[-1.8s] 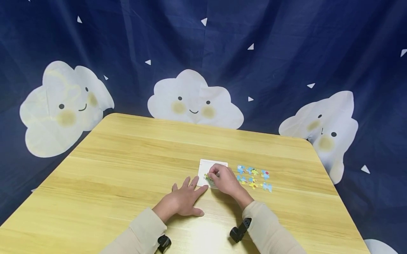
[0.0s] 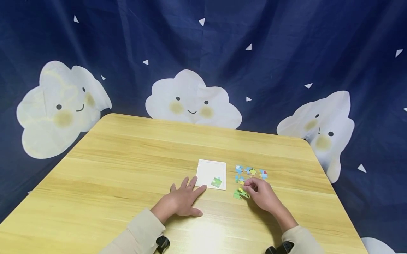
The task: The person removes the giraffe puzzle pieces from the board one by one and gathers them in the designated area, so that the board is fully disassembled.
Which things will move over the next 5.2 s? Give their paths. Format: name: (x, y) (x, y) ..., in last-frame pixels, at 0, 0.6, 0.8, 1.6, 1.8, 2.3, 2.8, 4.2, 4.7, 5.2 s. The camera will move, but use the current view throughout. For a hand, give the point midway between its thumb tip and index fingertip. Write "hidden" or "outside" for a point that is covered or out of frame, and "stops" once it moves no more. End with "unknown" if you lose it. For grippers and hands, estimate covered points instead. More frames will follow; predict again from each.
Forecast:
yellow and green puzzle piece: (244, 193) (252, 199) stops
right hand: (243, 189) (251, 197) (250, 197) (247, 192) (243, 189) (232, 185) (221, 182) (216, 183) stops

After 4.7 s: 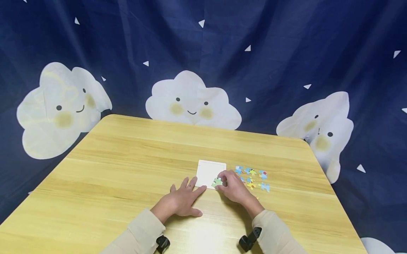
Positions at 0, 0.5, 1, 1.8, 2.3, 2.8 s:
green corner puzzle piece: (218, 182) (218, 183) (227, 183) (248, 188) (260, 193) hidden
right hand: (216, 184) (217, 183) (226, 181) (248, 185) (259, 192) unknown

